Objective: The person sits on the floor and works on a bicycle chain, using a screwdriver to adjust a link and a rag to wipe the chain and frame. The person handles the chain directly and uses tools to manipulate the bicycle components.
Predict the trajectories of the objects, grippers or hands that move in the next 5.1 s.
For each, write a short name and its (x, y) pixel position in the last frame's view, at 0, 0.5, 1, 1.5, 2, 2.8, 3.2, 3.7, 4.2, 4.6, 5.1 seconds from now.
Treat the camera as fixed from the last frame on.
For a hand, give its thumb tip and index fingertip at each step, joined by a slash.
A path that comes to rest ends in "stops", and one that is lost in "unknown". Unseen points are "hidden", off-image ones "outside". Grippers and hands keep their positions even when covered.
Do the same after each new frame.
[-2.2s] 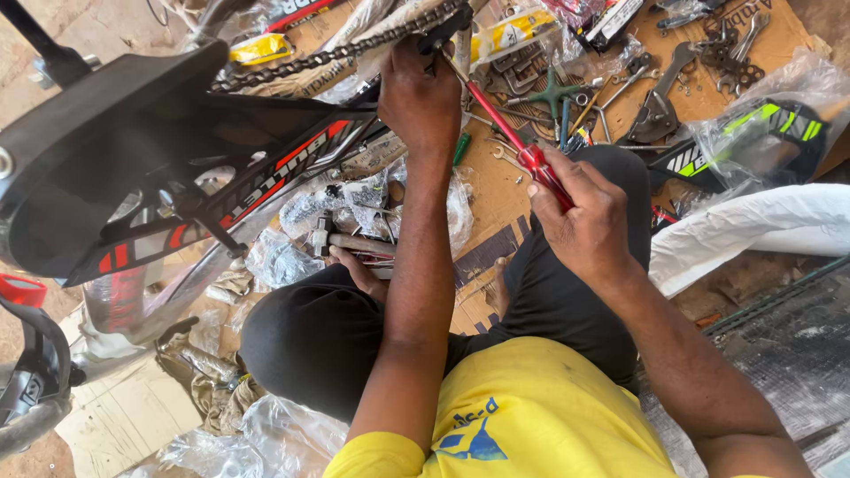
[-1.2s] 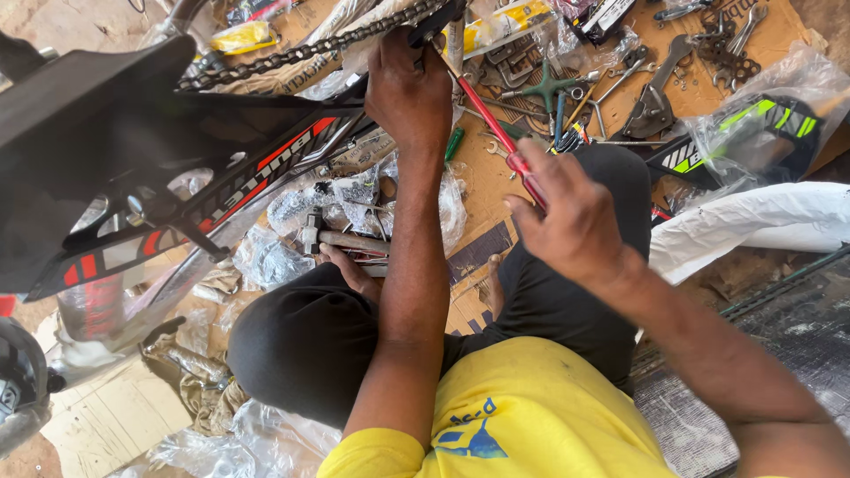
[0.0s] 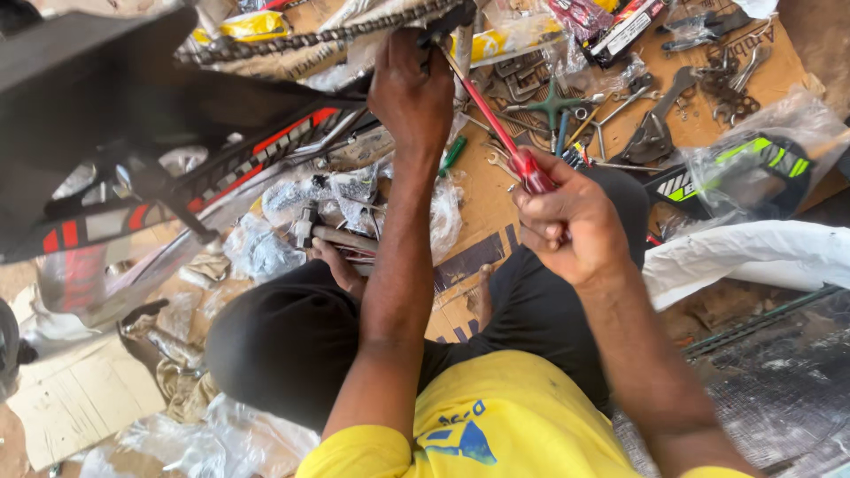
red-handled screwdriver: (511, 146) (504, 151) (492, 149) (428, 211) (418, 243) (406, 280) (400, 252) (446, 291) (395, 237) (414, 233) (420, 258)
black and red bicycle: (173, 173) (181, 188) (166, 194) (171, 233) (131, 301) (105, 329) stops
long clear plastic bag: (445, 219) (445, 219) (445, 219) (445, 219) (445, 219) (445, 219) (375, 275) (386, 281) (328, 305) (379, 294) (387, 316)
left hand: (430, 48)/(417, 38) (429, 49)/(418, 41) (415, 49)/(404, 42) (373, 122)/(356, 113) (260, 197)/(269, 201) (357, 232)/(379, 237) (393, 247)/(402, 251) (431, 305)/(439, 303) (383, 295)/(366, 269) (399, 258)/(398, 251) (286, 272)/(297, 300)
right hand: (536, 211)/(523, 160) (505, 202)/(521, 160) (524, 189)/(503, 153) (417, 224)/(418, 201) (406, 230)/(396, 225) (421, 299)/(419, 294) (400, 285)/(400, 283) (415, 208)/(414, 214) (375, 254)/(373, 247) (392, 229)/(395, 227) (413, 269)/(407, 263)

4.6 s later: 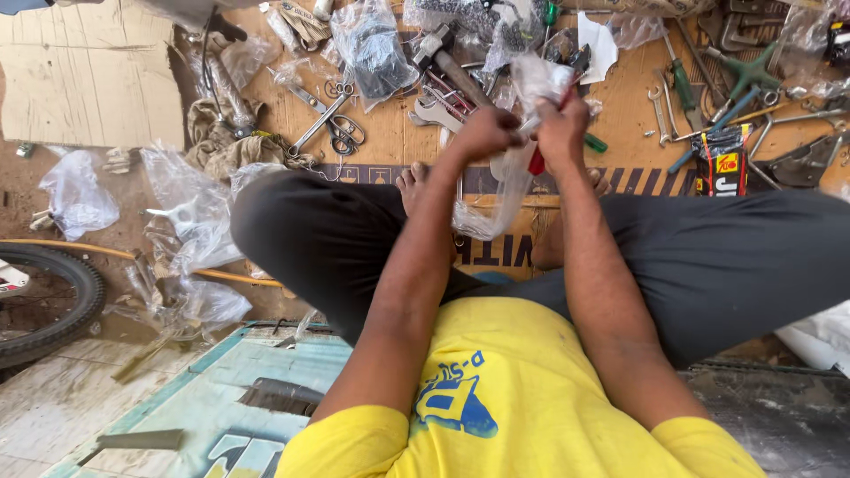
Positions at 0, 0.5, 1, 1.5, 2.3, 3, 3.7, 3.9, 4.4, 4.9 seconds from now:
red-handled screwdriver: (558, 113) (534, 131) (538, 137) (604, 84) (616, 96) (636, 115) (595, 125) (593, 121) (570, 111) (514, 163)
long clear plastic bag: (518, 153) (503, 192) (501, 194) (539, 91) (536, 59) (519, 75) (519, 65) (524, 64) (538, 101) (539, 92)
plastic packet of dark parts: (373, 53) (373, 53) (390, 55) (522, 95) (508, 71) (488, 32) (484, 32) (493, 33) (532, 71) (538, 97)
left hand: (514, 131)/(514, 125) (376, 76)/(367, 114) (391, 70)/(389, 70) (530, 121)/(517, 48) (514, 83)/(495, 43) (480, 45)/outside (478, 53)/outside (482, 58)/(473, 2) (519, 91)/(524, 35) (519, 100)/(543, 85)
right hand: (539, 94)/(542, 94) (522, 152)/(517, 142) (525, 142)/(524, 146) (568, 85)/(559, 74) (535, 98)/(540, 64) (568, 177)/(602, 117) (558, 181)/(571, 126) (565, 173)/(569, 122) (539, 136)/(559, 104) (592, 86)/(594, 80)

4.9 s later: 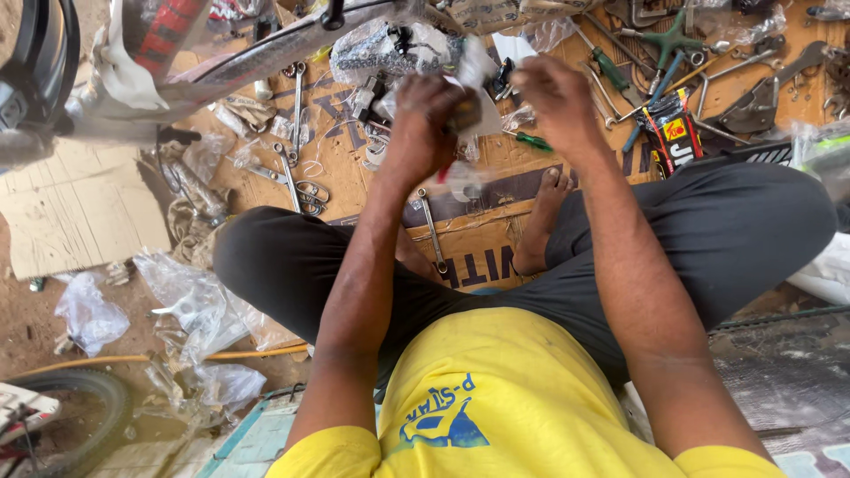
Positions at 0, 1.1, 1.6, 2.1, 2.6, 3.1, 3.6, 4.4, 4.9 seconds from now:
red-handled screwdriver: (445, 170) hidden (516, 161) stops
long clear plastic bag: (471, 100) (521, 136) (456, 156) (437, 158) (453, 165) (514, 81) (516, 66) (527, 81) (494, 181)
plastic packet of dark parts: (461, 106) (504, 135) (485, 194) (447, 185) (454, 179) (498, 85) (516, 59) (527, 81) (494, 194)
left hand: (455, 111)/(471, 93) (481, 137)/(487, 92) (444, 129)/(437, 134) (427, 114)/(429, 126) (415, 101)/(420, 96) (427, 97)/(438, 99) (369, 71)/(388, 68) (373, 62)/(392, 59) (381, 50)/(399, 51)
right hand: (517, 83)/(518, 78) (558, 29)/(547, 23) (492, 152)/(510, 145) (475, 177)/(472, 175) (478, 219)/(486, 197) (577, 58)/(562, 41) (547, 129)/(570, 91) (583, 87)/(593, 76) (602, 91)/(624, 58)

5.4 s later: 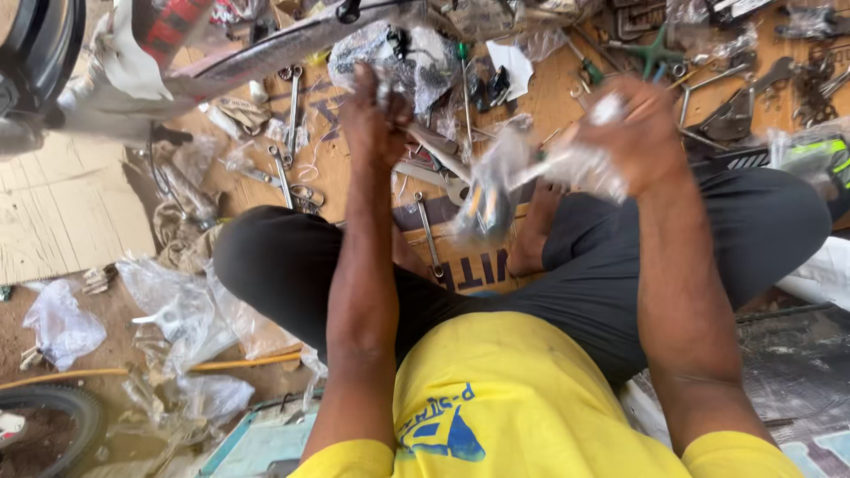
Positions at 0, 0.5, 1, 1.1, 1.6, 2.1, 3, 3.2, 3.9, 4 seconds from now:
long clear plastic bag: (494, 179) (489, 99) (525, 128) (516, 124) (470, 152) (438, 178) (449, 251) (473, 132) (459, 214) (558, 100)
plastic packet of dark parts: (489, 193) (489, 99) (484, 184) (485, 158) (454, 162) (431, 178) (449, 251) (473, 132) (459, 214) (558, 100)
left hand: (337, 40)/(359, 61) (402, 62)/(410, 63) (512, 142)/(517, 154) (496, 125)/(503, 129) (458, 109)/(456, 113) (420, 105)/(434, 115) (348, 71)/(368, 72) (356, 60)/(374, 52) (373, 76)/(399, 79) (373, 80)/(398, 84)
right hand: (568, 131)/(584, 113) (553, 126)/(560, 109) (573, 79)/(591, 70) (566, 99)/(575, 75) (523, 207)/(527, 188) (552, 211)/(541, 196) (610, 159)/(604, 158) (578, 220)/(572, 218) (609, 163)/(606, 162) (583, 173)/(588, 161)

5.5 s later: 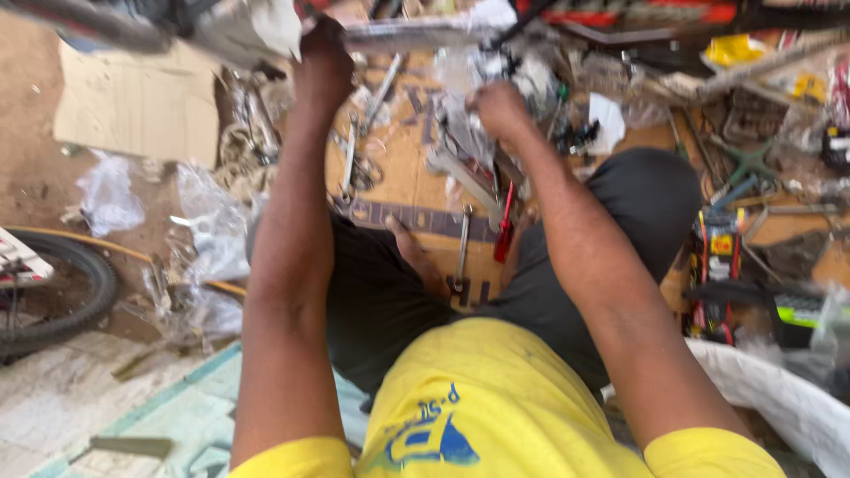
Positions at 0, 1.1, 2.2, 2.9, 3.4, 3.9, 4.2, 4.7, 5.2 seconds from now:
black and red bicycle: (425, 29) (441, 25) (387, 27) stops
long clear plastic bag: (458, 93) (437, 122) (455, 73) (456, 75) (448, 69) (453, 62) (449, 51) (448, 47) (455, 58)
plastic packet of dark parts: hidden (428, 139) hidden hidden hidden (451, 72) hidden hidden hidden
left hand: (343, 61)/(347, 46) (459, 24)/(435, 20) (446, 63)/(439, 62) (438, 53)/(432, 43) (435, 44)/(440, 37) (427, 60)/(430, 66) (451, 51)/(460, 32) (448, 41)/(447, 37) (438, 35)/(432, 27)
right hand: (469, 105)/(468, 105) (437, 96)/(440, 80) (442, 27)/(436, 23) (442, 35)/(439, 39) (446, 42)/(442, 28) outside (464, 80)/(458, 73) (445, 18)/(442, 12) (442, 6)/outside

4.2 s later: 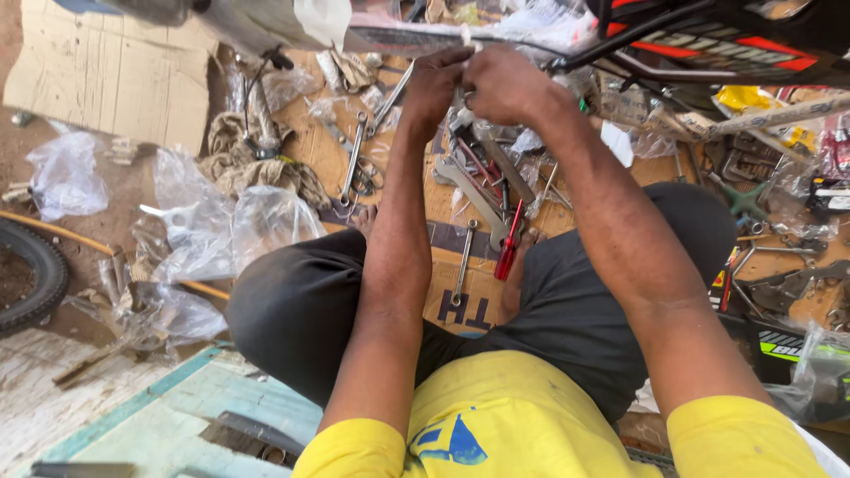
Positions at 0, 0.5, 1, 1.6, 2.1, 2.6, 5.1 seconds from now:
black and red bicycle: (432, 33) (432, 33) (432, 33) (432, 33) (432, 33) (432, 33) (557, 40)
long clear plastic bag: (465, 66) (468, 63) (474, 75) (460, 50) (461, 62) (452, 78) hidden
left hand: (468, 67)/(477, 48) (468, 56)/(466, 52) (460, 49)/(454, 41) (452, 60)/(460, 55) (469, 62)/(471, 56) (436, 23)/(423, 36) (587, 75)/outside
right hand: (478, 97)/(472, 89) (470, 33)/(468, 26) (468, 21)/(472, 13) (491, 28)/outside (473, 57)/(482, 58) (482, 79)/(485, 90) (763, 88)/(832, 6)

